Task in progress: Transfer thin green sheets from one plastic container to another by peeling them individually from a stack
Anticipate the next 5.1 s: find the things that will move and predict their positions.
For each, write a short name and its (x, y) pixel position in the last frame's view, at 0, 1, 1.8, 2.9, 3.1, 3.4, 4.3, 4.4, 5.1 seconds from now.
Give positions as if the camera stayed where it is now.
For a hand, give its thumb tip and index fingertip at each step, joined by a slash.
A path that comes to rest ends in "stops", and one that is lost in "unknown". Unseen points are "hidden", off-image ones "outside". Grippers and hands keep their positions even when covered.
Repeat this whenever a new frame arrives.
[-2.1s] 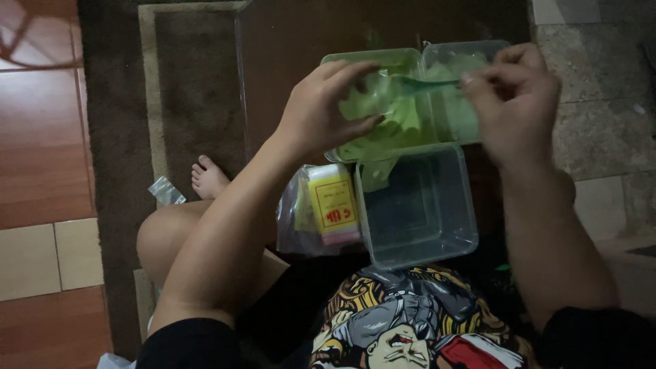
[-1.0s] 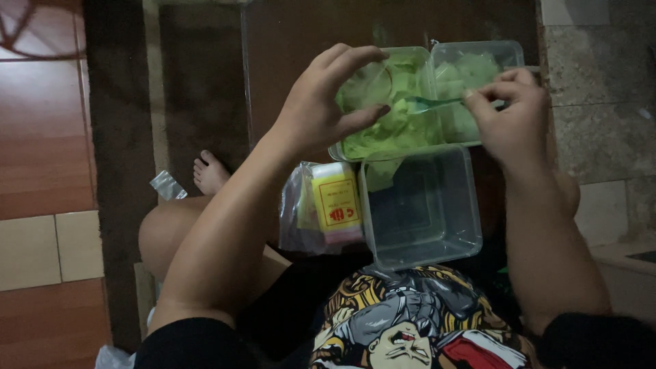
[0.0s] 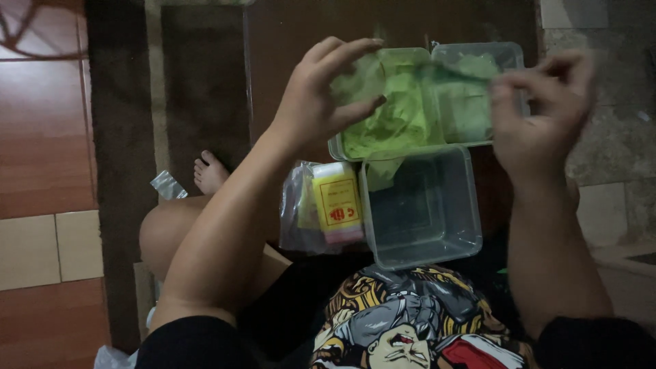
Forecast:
green plastic spoon: (459, 76) (440, 74) (424, 109) (460, 69) (421, 113) (435, 101) (448, 73) (433, 95) (455, 85)
small clear plastic bag: (361, 80) (374, 89) (362, 70) (362, 65) (359, 66) (365, 76) (360, 52) (356, 56) (369, 79)
left hand: (381, 100)/(379, 47) (383, 112)/(384, 58) (380, 91)/(371, 37) (378, 91)/(371, 40) (374, 86)/(367, 36) (375, 98)/(371, 44) (376, 76)/(359, 28) (371, 74)/(355, 29) (384, 99)/(377, 53)
right hand: (492, 80)/(498, 84) (482, 64)/(486, 71) (443, 100)/(450, 101) (487, 74)/(494, 77) (443, 101)/(453, 102) (463, 89)/(471, 97) (484, 68)/(489, 74) (462, 85)/(468, 88) (485, 75)/(490, 84)

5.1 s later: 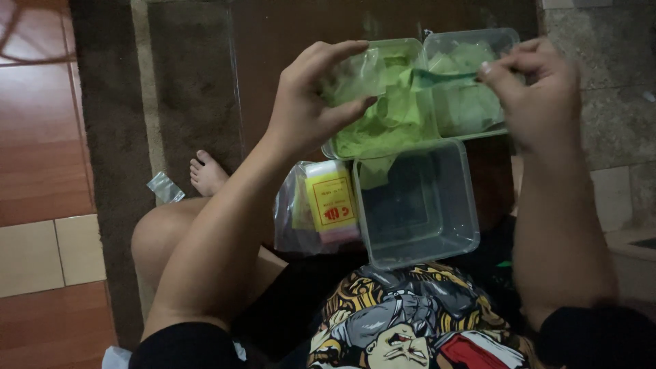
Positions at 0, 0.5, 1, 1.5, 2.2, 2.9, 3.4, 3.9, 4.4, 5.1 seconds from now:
green plastic spoon: (451, 77) (413, 84) (431, 77) (439, 60) (441, 91) (437, 100) (438, 102) (437, 102) (427, 118) (421, 121)
small clear plastic bag: (359, 77) (363, 91) (368, 87) (370, 72) (368, 77) (360, 68) (344, 51) (345, 63) (363, 59) (395, 102)
left hand: (375, 97)/(366, 49) (382, 107)/(377, 60) (384, 106)/(380, 54) (383, 91)/(367, 65) (380, 95)/(377, 45) (384, 93)/(362, 44) (359, 61)/(349, 36) (356, 56)/(352, 54) (341, 68)/(358, 35) (388, 109)/(378, 64)
right hand: (483, 66)/(488, 76) (447, 76)/(454, 74) (470, 73)/(480, 70) (483, 74)/(494, 61) (486, 77)/(493, 79) (469, 94)/(477, 93) (470, 96)/(477, 96) (469, 97)/(475, 97) (456, 108)/(464, 106) (410, 111)/(414, 81)

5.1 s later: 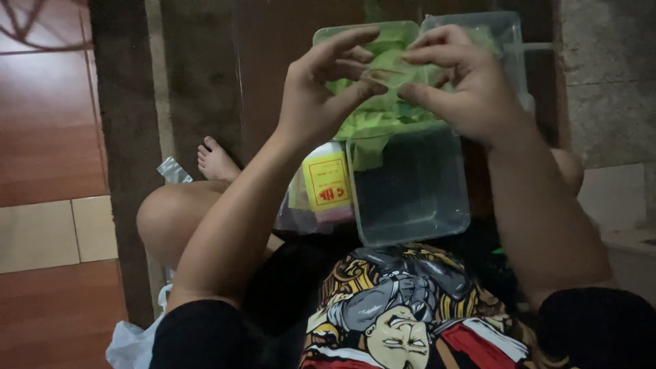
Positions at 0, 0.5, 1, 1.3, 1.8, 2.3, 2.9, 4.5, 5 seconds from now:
small clear plastic bag: (390, 77) (404, 35) (408, 68) (396, 67) (381, 66) (383, 72) (395, 48) hidden hidden
left hand: (382, 84)/(371, 35) (123, 239)/(134, 240) (238, 307)/(183, 283) (187, 281)/(152, 263) (386, 97)/outside (375, 72)/(370, 3) (215, 169)/(156, 135) (118, 139)/(90, 119) (134, 141)/(122, 126)
right hand: (406, 87)/(409, 55) (426, 32)/(436, 23) (420, 50)/(436, 50) (411, 64)/(421, 58) (405, 69)/(409, 61) (404, 59)/(408, 57) (413, 42)/(428, 42) unknown

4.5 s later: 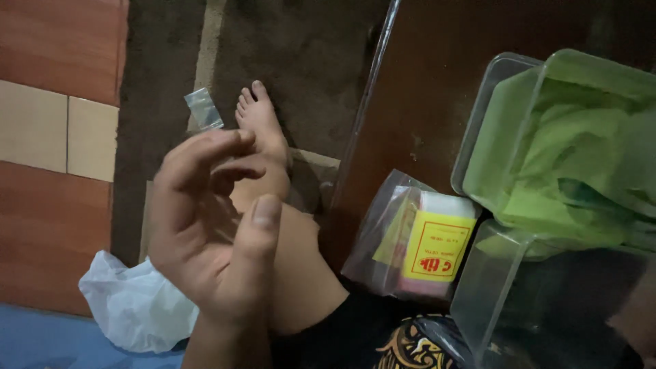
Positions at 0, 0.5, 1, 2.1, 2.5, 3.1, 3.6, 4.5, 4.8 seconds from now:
left hand: (266, 193)/(232, 139) (278, 193)/(267, 160) (324, 208)/(253, 149) outside outside outside outside outside outside

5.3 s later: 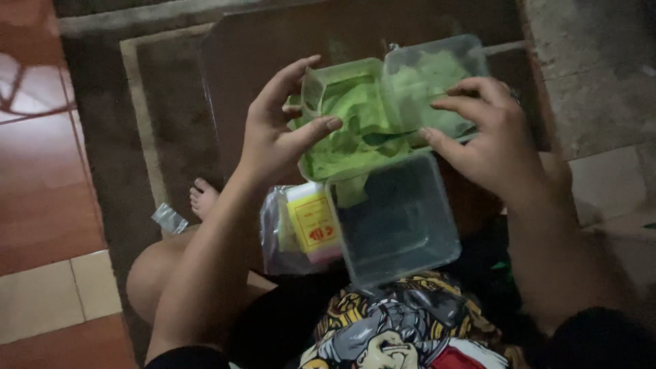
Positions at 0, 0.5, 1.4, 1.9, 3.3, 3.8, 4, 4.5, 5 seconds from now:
green plastic spoon: (390, 136) (384, 129) (420, 92) (403, 88) (424, 83) (370, 114) (380, 101) (387, 117) (404, 102)
small clear plastic bag: (312, 97) (318, 103) (333, 107) (352, 114) (344, 103) (352, 111) (355, 111) (336, 100) (341, 96)
left hand: (338, 120)/(318, 63) (345, 128)/(325, 73) (359, 131)/(338, 76) (372, 136)/(351, 78) (356, 124)/(339, 77) (370, 134)/(355, 85) (370, 132)/(355, 86) (354, 115)/(336, 76) (354, 125)/(335, 75)
right hand: (430, 132)/(438, 103) (410, 119)/(413, 116) (452, 70)/(455, 84) (453, 57)/(461, 67) (466, 64)/(467, 71) (407, 100)/(406, 104) (417, 98)/(418, 94) (425, 95)/(429, 101) (436, 87)/(441, 89)

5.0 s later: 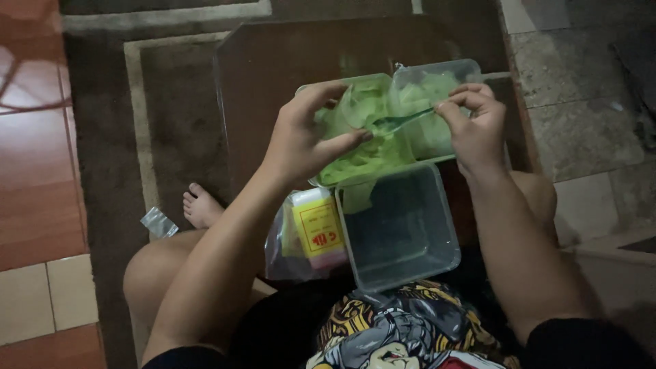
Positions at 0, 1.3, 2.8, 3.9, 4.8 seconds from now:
green plastic spoon: (408, 118) (435, 100) (442, 104) (406, 127) (412, 118)
small clear plastic bag: (354, 108) (356, 117) (359, 120) (359, 115) (358, 122)
left hand: (365, 135)/(349, 87) (372, 139)/(356, 95) (375, 147)/(360, 100) (371, 140)/(354, 93) (371, 141)/(357, 98)
right hand: (437, 107)/(441, 109) (474, 89)/(474, 98) (483, 93)/(484, 102) (431, 122)/(438, 125) (442, 126)/(439, 124)

